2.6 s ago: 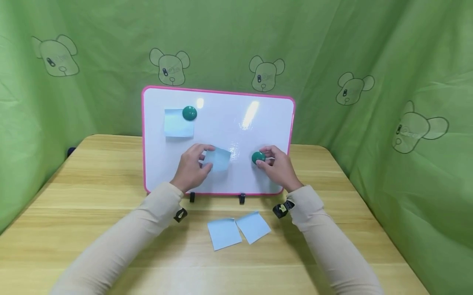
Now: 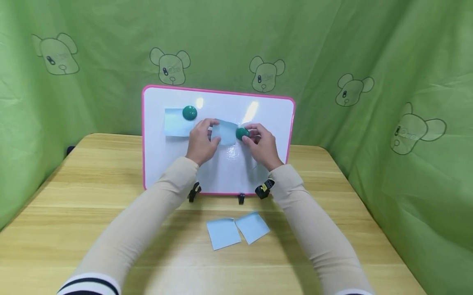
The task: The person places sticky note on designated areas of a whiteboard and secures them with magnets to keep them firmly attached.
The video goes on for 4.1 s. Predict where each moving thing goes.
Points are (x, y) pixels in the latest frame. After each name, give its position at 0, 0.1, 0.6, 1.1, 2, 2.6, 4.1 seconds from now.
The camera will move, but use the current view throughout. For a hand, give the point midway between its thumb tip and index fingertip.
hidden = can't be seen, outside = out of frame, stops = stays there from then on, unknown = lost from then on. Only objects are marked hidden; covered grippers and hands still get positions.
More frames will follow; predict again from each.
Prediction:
round green magnet: (242, 134) (242, 133) (239, 126) (238, 120) stops
right hand: (256, 133) (255, 132) (253, 126) (253, 119) (252, 114) (253, 115) (258, 123)

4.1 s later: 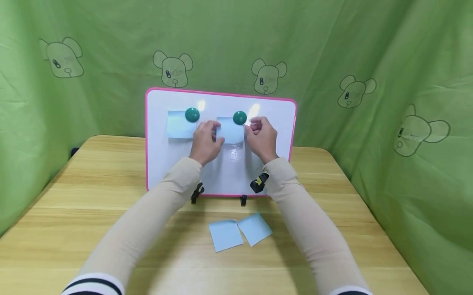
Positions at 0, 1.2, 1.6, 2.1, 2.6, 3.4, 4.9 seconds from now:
round blue magnet: hidden hidden hidden (306, 226) (306, 226) (306, 226) (309, 212)
left hand: (234, 133) (230, 152) (230, 164) (233, 185) (234, 205) (233, 227) (230, 217)
right hand: (260, 125) (283, 150) (290, 161) (301, 177) (309, 188) (309, 215) (314, 210)

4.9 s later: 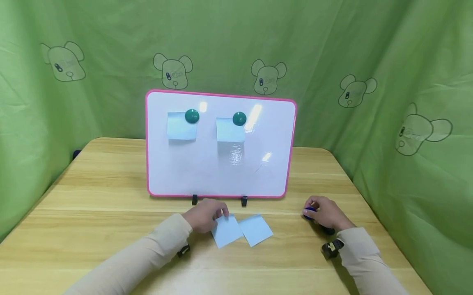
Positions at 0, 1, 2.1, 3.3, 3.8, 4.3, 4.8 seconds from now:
light blue sticky note: (227, 231) (226, 209) (236, 191) (250, 173) (255, 165) (259, 160) (261, 155)
round blue magnet: (310, 212) (309, 204) (304, 189) (306, 174) (304, 168) (302, 166) (301, 162)
left hand: (231, 218) (234, 201) (243, 186) (256, 171) (260, 161) (264, 156) (267, 151)
right hand: (315, 211) (316, 200) (314, 185) (316, 172) (315, 165) (314, 163) (313, 158)

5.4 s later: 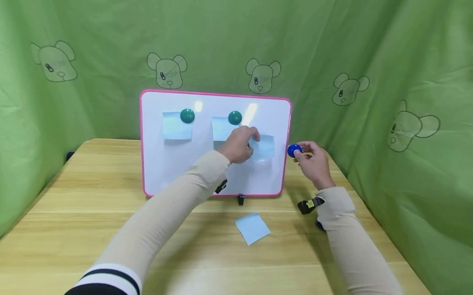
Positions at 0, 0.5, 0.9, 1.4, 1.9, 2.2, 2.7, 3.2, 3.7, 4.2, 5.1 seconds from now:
light blue sticky note: (262, 147) (263, 141) (265, 138) stops
round blue magnet: (294, 151) (291, 145) (287, 141) (283, 139) (279, 133) (277, 130) (275, 124) stops
left hand: (266, 145) (267, 138) (270, 136) (269, 135) (270, 133) (271, 132) (272, 131) (272, 131) (271, 132) (273, 134) (272, 158)
right hand: (307, 148) (304, 141) (300, 138) (296, 137) (293, 131) (291, 128) (290, 122) (289, 121) (288, 124) (289, 127) (306, 145)

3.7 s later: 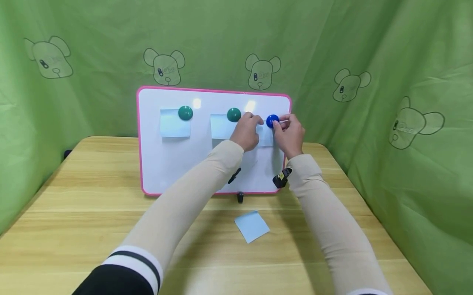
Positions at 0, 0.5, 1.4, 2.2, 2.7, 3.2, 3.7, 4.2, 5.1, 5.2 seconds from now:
light blue sticky note: (252, 226) (252, 226) (252, 226) (252, 226) (253, 227) (254, 228) (254, 222) (249, 208) (235, 191) (232, 188)
round blue magnet: (322, 223) (322, 223) (322, 223) (322, 223) (322, 223) (323, 222) (323, 213) (321, 207) (307, 186) (305, 184)
left hand: (271, 129) (273, 132) (271, 157) (264, 202) (267, 217) (259, 221) (258, 215) (253, 204) (240, 189) (239, 187)
right hand: (288, 121) (289, 124) (306, 143) (328, 173) (331, 204) (330, 216) (329, 211) (328, 201) (315, 183) (314, 181)

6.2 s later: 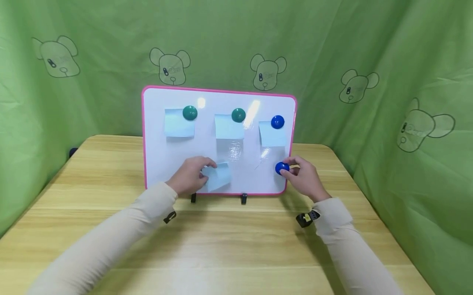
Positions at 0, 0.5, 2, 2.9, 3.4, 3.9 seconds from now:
light blue sticky note: (217, 177) (209, 175) (188, 171) (182, 172) stops
round blue magnet: (282, 169) (269, 163) (226, 159) (197, 161) (191, 160) (191, 160)
left hand: (224, 173) (216, 169) (193, 167) (189, 165) stops
right hand: (294, 166) (281, 161) (238, 157) (211, 161) (205, 159) (207, 158)

